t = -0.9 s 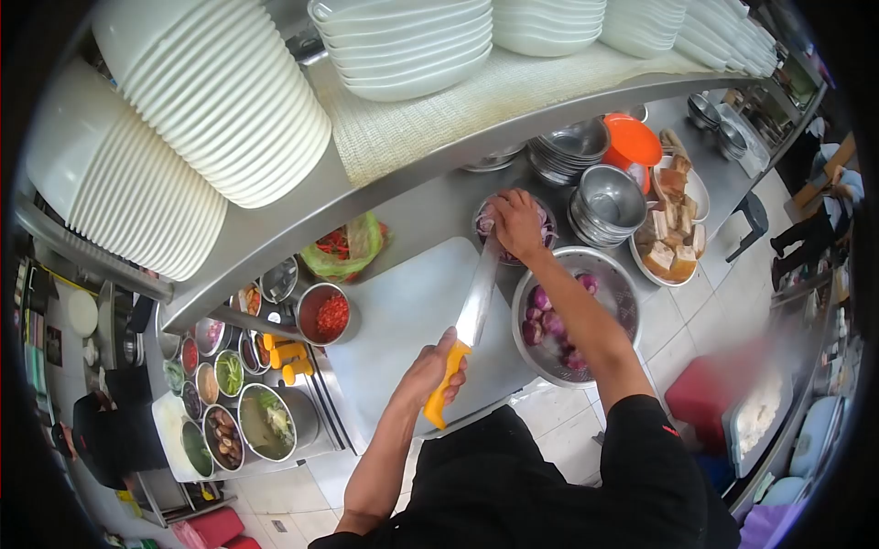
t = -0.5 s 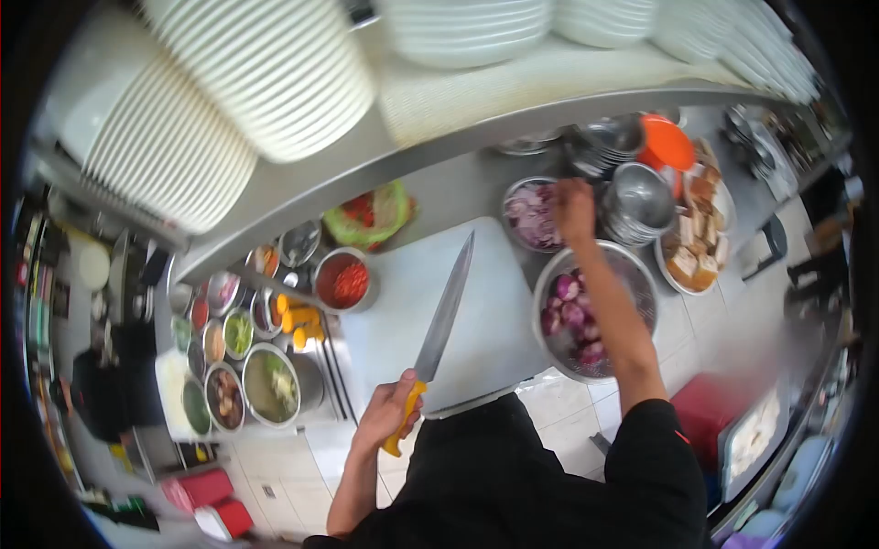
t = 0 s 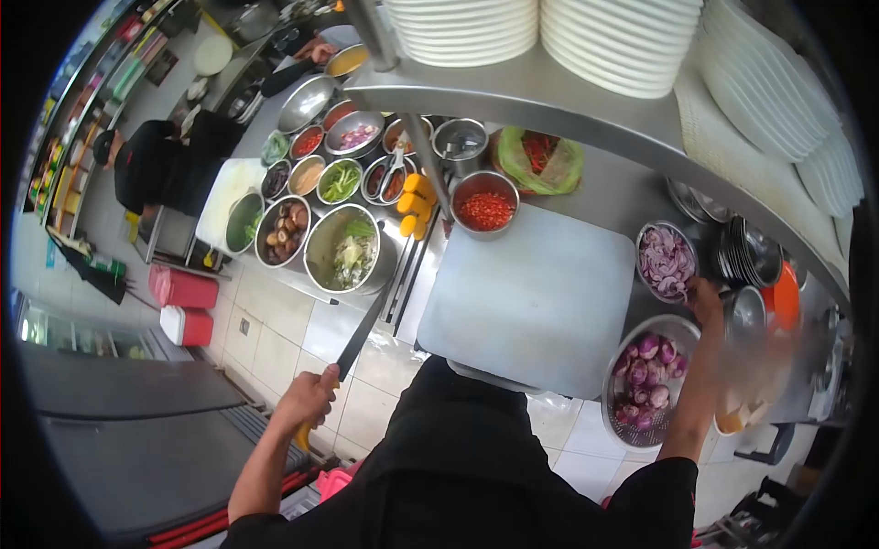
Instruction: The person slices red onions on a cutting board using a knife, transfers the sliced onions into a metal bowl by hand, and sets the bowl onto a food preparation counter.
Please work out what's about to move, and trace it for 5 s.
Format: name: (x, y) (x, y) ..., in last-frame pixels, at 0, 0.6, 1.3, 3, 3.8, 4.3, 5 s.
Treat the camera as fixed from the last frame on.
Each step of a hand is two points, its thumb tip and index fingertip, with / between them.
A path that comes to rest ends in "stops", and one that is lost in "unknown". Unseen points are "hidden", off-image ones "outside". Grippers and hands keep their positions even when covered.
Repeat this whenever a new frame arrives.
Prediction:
yellow-handled kitchen knife: (346, 360) (372, 322) hidden (398, 289) stops
metal bowl of sliced red onions: (666, 261) (670, 257) (402, 286) (413, 67) (412, 72) hidden hidden
metal colander of whole peeled red onions: (654, 380) (654, 380) (654, 380) (654, 380) (654, 380) (654, 380) (648, 404)
left hand: (335, 361)/(331, 397) (358, 322)/(354, 345) (337, 291)/(358, 289) (407, 70)/(415, 71) (404, 93)/(403, 87) (319, 69)/(330, 71) (415, 399)/(416, 401)
right hand: (694, 280)/(689, 282) (693, 293)/(693, 285) (433, 310)/(428, 312) (419, 431)/(423, 431) (435, 417)/(435, 421) (553, 418)/(537, 425) (607, 451)/(606, 448)

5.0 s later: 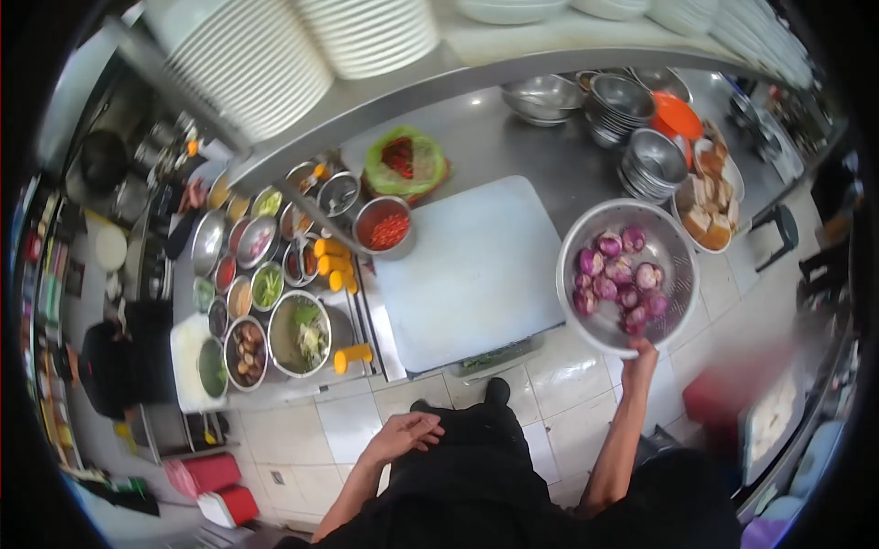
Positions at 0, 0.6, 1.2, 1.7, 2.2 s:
metal colander of whole peeled red onions: (628, 277) (318, 442) (291, 460) (300, 394) hidden
left hand: (433, 415)/(438, 419) (317, 490)/(314, 466) (312, 482)/(317, 478) (307, 395)/(310, 390) (320, 374)/(325, 367)
right hand: (631, 342)/(629, 340) (412, 463)/(417, 466) (423, 442)/(431, 447) (560, 428)/(565, 426) (522, 447)/(524, 443)

